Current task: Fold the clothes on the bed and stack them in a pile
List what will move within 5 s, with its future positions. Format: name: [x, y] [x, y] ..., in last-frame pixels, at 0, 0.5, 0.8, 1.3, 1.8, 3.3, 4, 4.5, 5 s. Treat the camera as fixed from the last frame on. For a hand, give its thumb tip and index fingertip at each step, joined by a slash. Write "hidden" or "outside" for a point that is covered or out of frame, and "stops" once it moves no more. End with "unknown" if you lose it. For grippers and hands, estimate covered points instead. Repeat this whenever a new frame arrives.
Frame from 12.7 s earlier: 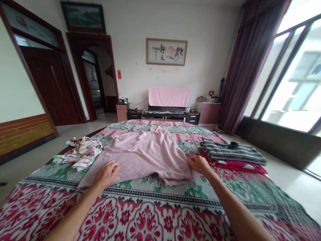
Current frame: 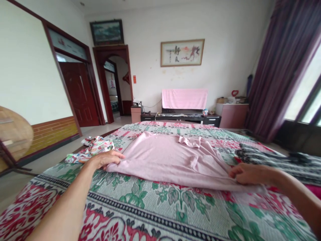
pink T-shirt: [171, 161] [171, 160] [168, 160] [168, 160] [167, 160] [168, 158] [166, 159] stops
left hand: [119, 161]/[124, 158] [122, 153]/[120, 158] [125, 155]/[122, 159] [124, 158]/[120, 160] [126, 153]/[125, 152] [191, 163]/[192, 164] [189, 164]/[188, 163] [196, 164]/[197, 162] [193, 165]/[192, 157]
right hand: [239, 182]/[236, 186] [215, 158]/[215, 161] [206, 164]/[203, 164] [206, 164]/[204, 164] [206, 164]/[204, 164] [220, 160]/[217, 161] [217, 156]/[213, 152] [232, 171]/[226, 169] [217, 161]/[213, 158]

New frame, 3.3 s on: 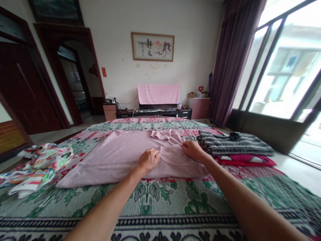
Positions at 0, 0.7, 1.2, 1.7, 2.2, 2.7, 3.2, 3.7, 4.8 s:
left hand: [160, 155]/[161, 156] [159, 156]/[158, 155] [163, 155]/[164, 153] [161, 156]/[161, 149] [158, 153]/[159, 147] [159, 157]/[157, 153] [159, 157]/[156, 153] [159, 158]/[156, 152] [178, 173]/[183, 171]
right hand: [184, 148]/[182, 149] [182, 144]/[179, 141] [193, 155]/[189, 154] [182, 149]/[179, 147] [180, 145]/[171, 135] [187, 148]/[182, 146] [197, 165]/[190, 158] [195, 156]/[191, 154] [173, 143]/[175, 146]

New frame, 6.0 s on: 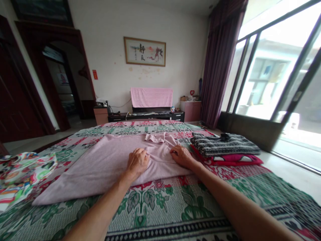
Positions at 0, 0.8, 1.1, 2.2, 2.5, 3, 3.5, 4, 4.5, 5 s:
pink T-shirt: [125, 163] [125, 162] [127, 161] [126, 162] [125, 162] [129, 161] [133, 159] [131, 159] stops
left hand: [149, 156]/[148, 157] [153, 161]/[148, 155] [153, 162]/[152, 151] [153, 162]/[152, 157] [152, 162]/[152, 157] [152, 162]/[150, 156] [101, 159]/[100, 159] [70, 175]/[71, 177] [63, 178]/[64, 182] [62, 173]/[67, 172]
right hand: [174, 154]/[170, 154] [162, 142]/[163, 143] [163, 143]/[159, 140] [157, 152]/[156, 149] [162, 154]/[161, 149] [170, 158]/[169, 153] [170, 157]/[169, 153] [157, 158]/[150, 156] [144, 162]/[144, 165] [143, 161]/[143, 163]

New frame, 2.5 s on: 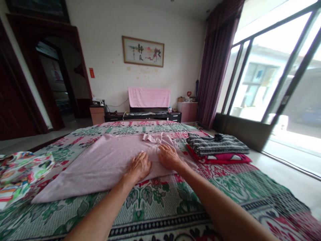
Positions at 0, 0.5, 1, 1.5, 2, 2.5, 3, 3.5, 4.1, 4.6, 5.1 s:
pink T-shirt: [123, 161] [127, 160] [131, 158] [129, 159] [127, 160] [128, 158] [128, 158] [128, 159] [129, 156] [127, 157] [127, 168]
left hand: [150, 161]/[149, 157] [150, 161]/[148, 155] [99, 158]/[99, 158] [68, 174]/[70, 176] [62, 177]/[62, 181] [60, 172]/[65, 171] [64, 171]/[64, 167] [39, 206]/[67, 188] [53, 186]/[66, 179] [38, 191]/[50, 192] unknown
right hand: [160, 154]/[158, 149] [167, 157]/[166, 152] [167, 157]/[166, 152] [154, 157]/[148, 155] [142, 161]/[141, 164] [141, 160]/[141, 162] [143, 158]/[141, 157] [171, 178]/[161, 172] [175, 164]/[169, 166] [180, 165]/[176, 169] [188, 178]/[186, 184]

